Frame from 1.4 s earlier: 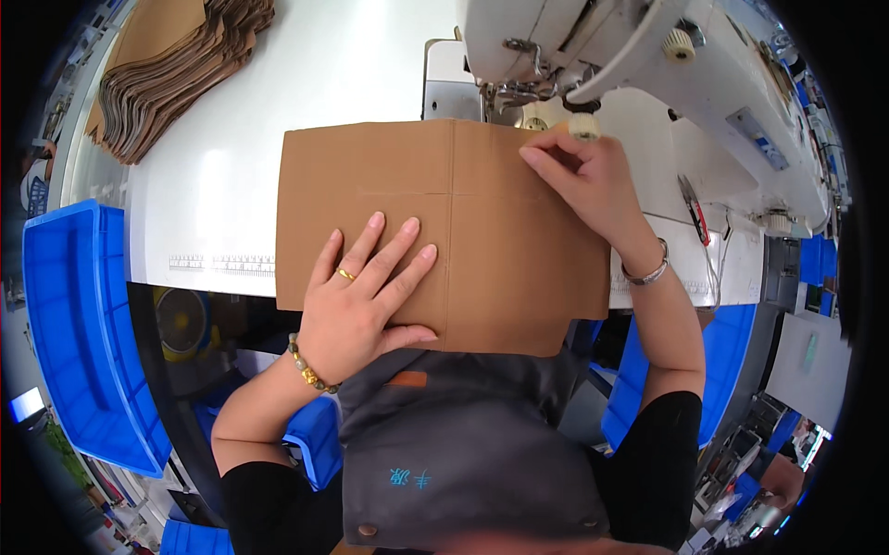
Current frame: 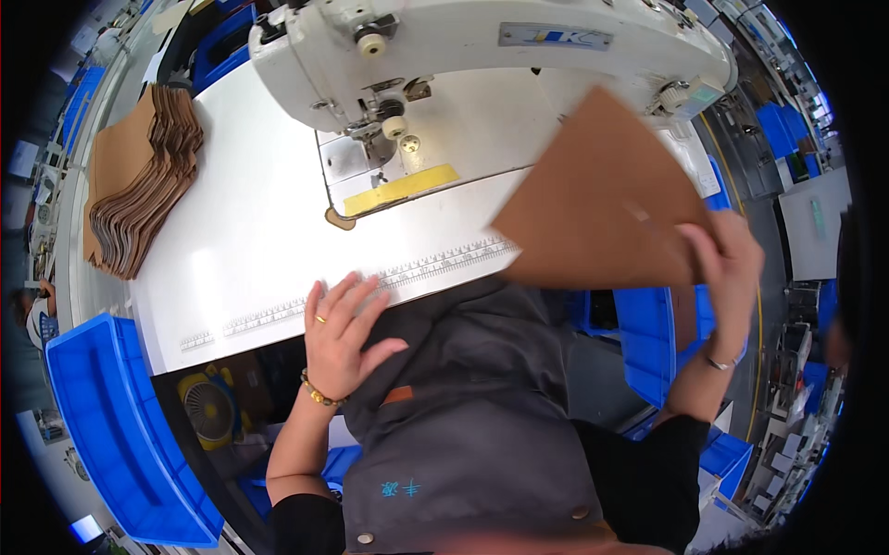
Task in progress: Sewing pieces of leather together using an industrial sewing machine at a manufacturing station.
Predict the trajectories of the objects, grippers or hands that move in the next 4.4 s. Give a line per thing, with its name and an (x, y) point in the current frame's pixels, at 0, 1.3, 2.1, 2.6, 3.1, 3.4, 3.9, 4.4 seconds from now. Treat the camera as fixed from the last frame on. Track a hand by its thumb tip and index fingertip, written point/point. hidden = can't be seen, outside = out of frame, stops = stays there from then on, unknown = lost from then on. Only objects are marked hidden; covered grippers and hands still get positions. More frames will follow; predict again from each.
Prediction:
brown leather panel: (611, 208) (675, 251) (675, 251) (675, 251) (675, 251) (675, 251) (675, 251) hidden
brown leather panel: (119, 157) (119, 157) (116, 164) (102, 180) (212, 221) (252, 229) (295, 205) (372, 167)
left hand: (407, 346)/(382, 293) (402, 310)/(372, 257) (150, 159)/(145, 161) (102, 158)/(104, 164) (298, 273)/(289, 272) (334, 288)/(327, 285) (329, 292)/(328, 253) (400, 258)/(388, 191)
right hand: (686, 230)/(703, 229) (707, 225)/(709, 226) (445, 233)/(468, 233) (444, 233)/(468, 233) (412, 242)/(394, 229) (386, 232)/(362, 214) (447, 195)/(422, 172) (531, 146)/(501, 125)

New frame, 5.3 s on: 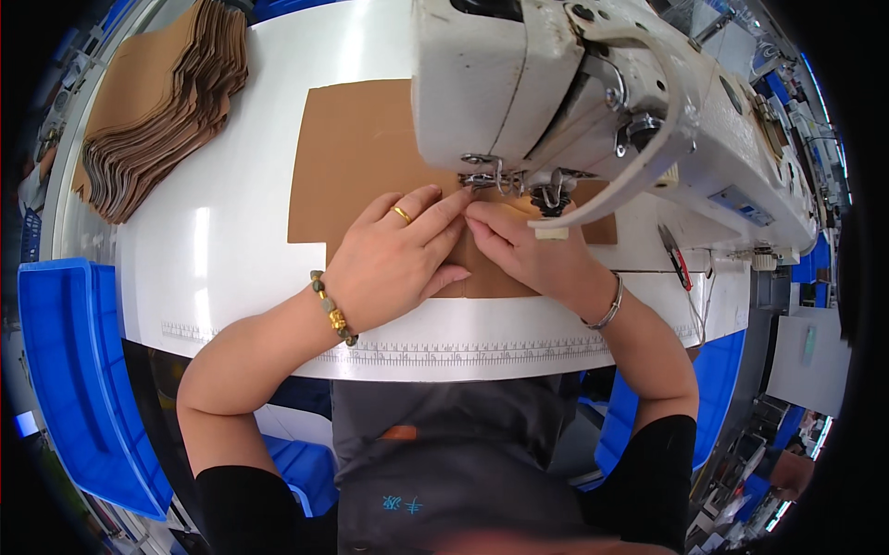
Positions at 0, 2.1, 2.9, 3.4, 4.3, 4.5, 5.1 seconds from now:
brown leather panel: (451, 191) (422, 187) (426, 184) (428, 182) (430, 185) (440, 189) (458, 192)
left hand: (457, 275)/(452, 218) (468, 273)/(461, 196) unknown
right hand: (471, 226)/(468, 209) (633, 232)/(626, 218) (824, 225)/(814, 218) (821, 235)/(816, 224) (819, 268)/(819, 259) (734, 268)/(737, 252) (496, 255)/(473, 229)

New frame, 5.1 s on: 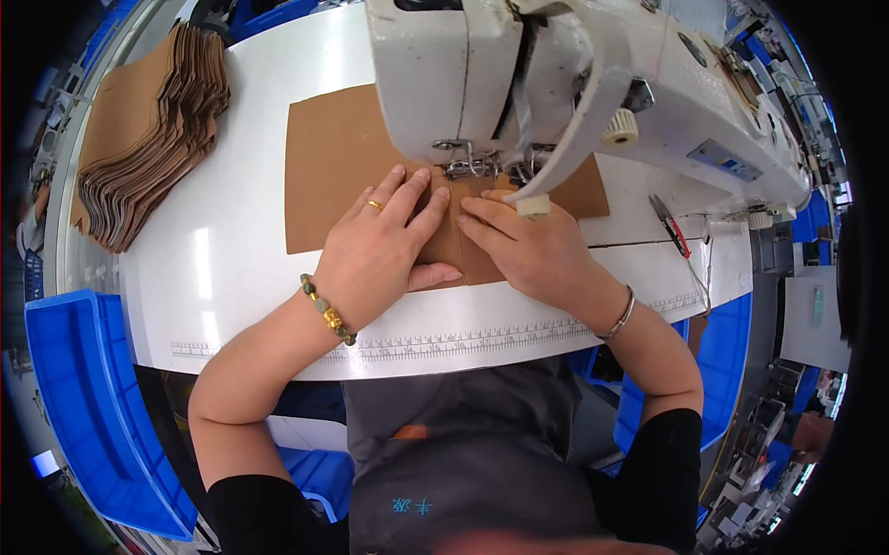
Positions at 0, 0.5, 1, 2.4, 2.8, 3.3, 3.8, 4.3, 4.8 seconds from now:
brown leather panel: (447, 183) (450, 180) (447, 177) (448, 176) (439, 180) (429, 312) (444, 327) (681, 378) (743, 406)
left hand: (453, 270)/(439, 196) (452, 266)/(438, 187) (455, 263)/(436, 192) (455, 253)/(438, 180) (445, 260)/(428, 188) (422, 411)/(418, 347) (426, 422)/(424, 363) (384, 378)/(355, 329) (366, 346)/(346, 309)
right hand: (493, 243)/(467, 219) (491, 242)/(469, 215) (492, 239)/(472, 214) (495, 230)/(474, 207) (518, 212)/(501, 199) (484, 230)/(493, 215) (443, 253)/(479, 209) (710, 356)/(725, 350) (745, 389)/(746, 400)

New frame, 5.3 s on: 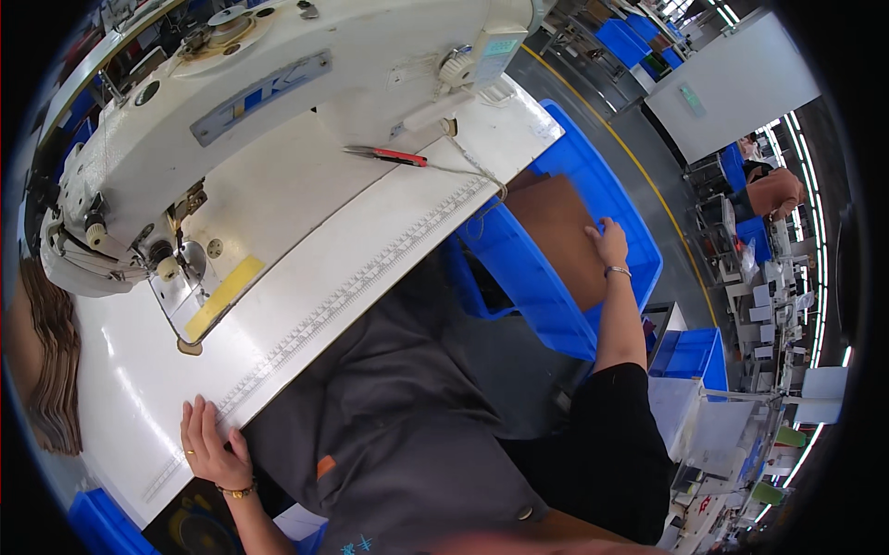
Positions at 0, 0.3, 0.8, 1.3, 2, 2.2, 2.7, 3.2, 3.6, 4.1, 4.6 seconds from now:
brown leather panel: (558, 236) (529, 237) (529, 237) (529, 237) (529, 237) (529, 237) (529, 237) hidden hidden hidden hidden
brown leather panel: (22, 340) (22, 340) (22, 340) (24, 341) (72, 391) (138, 388) (165, 339) (201, 285) stops
left hand: (227, 427)/(204, 406) (235, 425)/(214, 410) (45, 364)/(44, 363) (40, 347)/(41, 349) (134, 421)/(128, 412) (216, 428)/(208, 410) (237, 406)/(196, 369) (257, 355)/(218, 306) (259, 349)/(217, 304) (224, 321)/(203, 293) (204, 305)/(196, 293)
right hand: (587, 226)/(597, 222) (540, 189)/(544, 180) (299, 340)/(284, 323) (300, 343)/(283, 325) (291, 345)/(272, 333) (257, 365)/(227, 355) (270, 266)/(244, 256) (324, 205)/(288, 197) (256, 246)/(252, 235) (233, 280)/(224, 272) (226, 261)/(220, 263)

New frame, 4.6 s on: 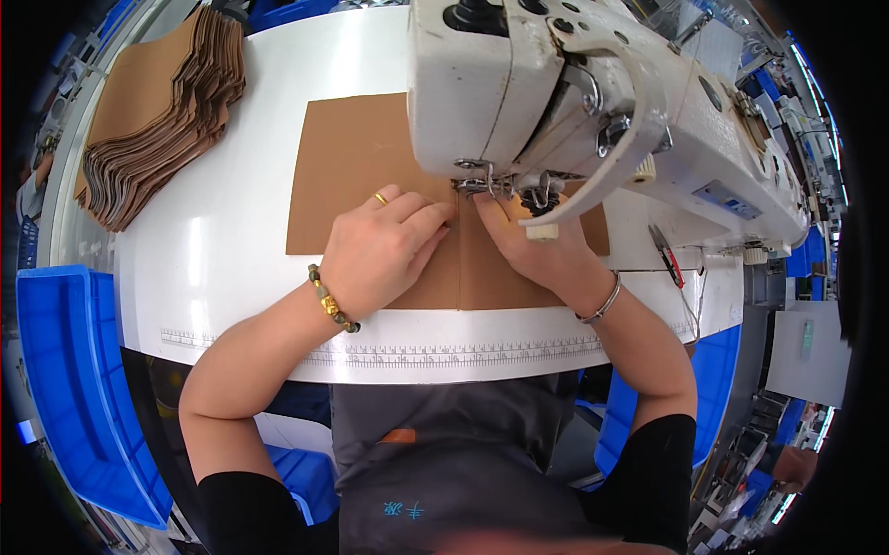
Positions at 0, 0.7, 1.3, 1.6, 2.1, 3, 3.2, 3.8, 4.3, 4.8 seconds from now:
brown leather panel: (456, 205) (434, 201) (441, 199) (435, 196) (416, 203) (423, 202) (425, 201) (443, 199) (460, 200) (464, 201)
left hand: (438, 230)/(443, 214) (417, 199)/(423, 192) (459, 289)/(446, 204) (462, 286)/(449, 198) (466, 281)/(454, 199) (466, 278)/(456, 196) (468, 279)/(458, 196) (452, 287)/(444, 199) stops
right hand: (486, 209)/(479, 205) (481, 265)/(479, 210) (487, 267)/(485, 209) (508, 262)/(510, 211) (822, 213)/(818, 214) (813, 238)/(804, 221) (813, 239)/(805, 222) (516, 227)/(506, 214) (478, 205)/(512, 221) (483, 253)/(466, 226)

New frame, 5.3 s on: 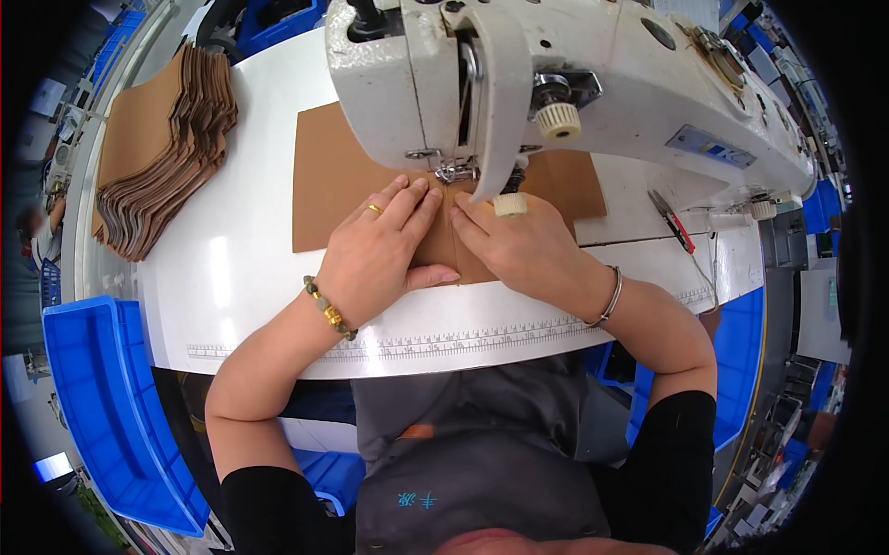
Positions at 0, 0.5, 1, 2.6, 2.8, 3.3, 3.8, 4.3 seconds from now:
brown leather panel: (447, 190) (446, 189) (450, 193) (447, 191) (446, 190) (447, 182) (418, 245) (449, 336)
left hand: (450, 277)/(432, 190) (448, 276)/(432, 188) (448, 270)/(427, 186) (450, 261)/(430, 180) (451, 261)/(431, 178) (450, 257)/(429, 176) (428, 349)/(408, 271) (434, 424)/(426, 385)
right hand: (481, 243)/(461, 215) (485, 242)/(466, 215) (476, 234)/(482, 230) (479, 234)/(465, 206) (478, 233)/(464, 204) (477, 223)/(461, 201) (499, 217)/(482, 191) (452, 272)/(482, 231)

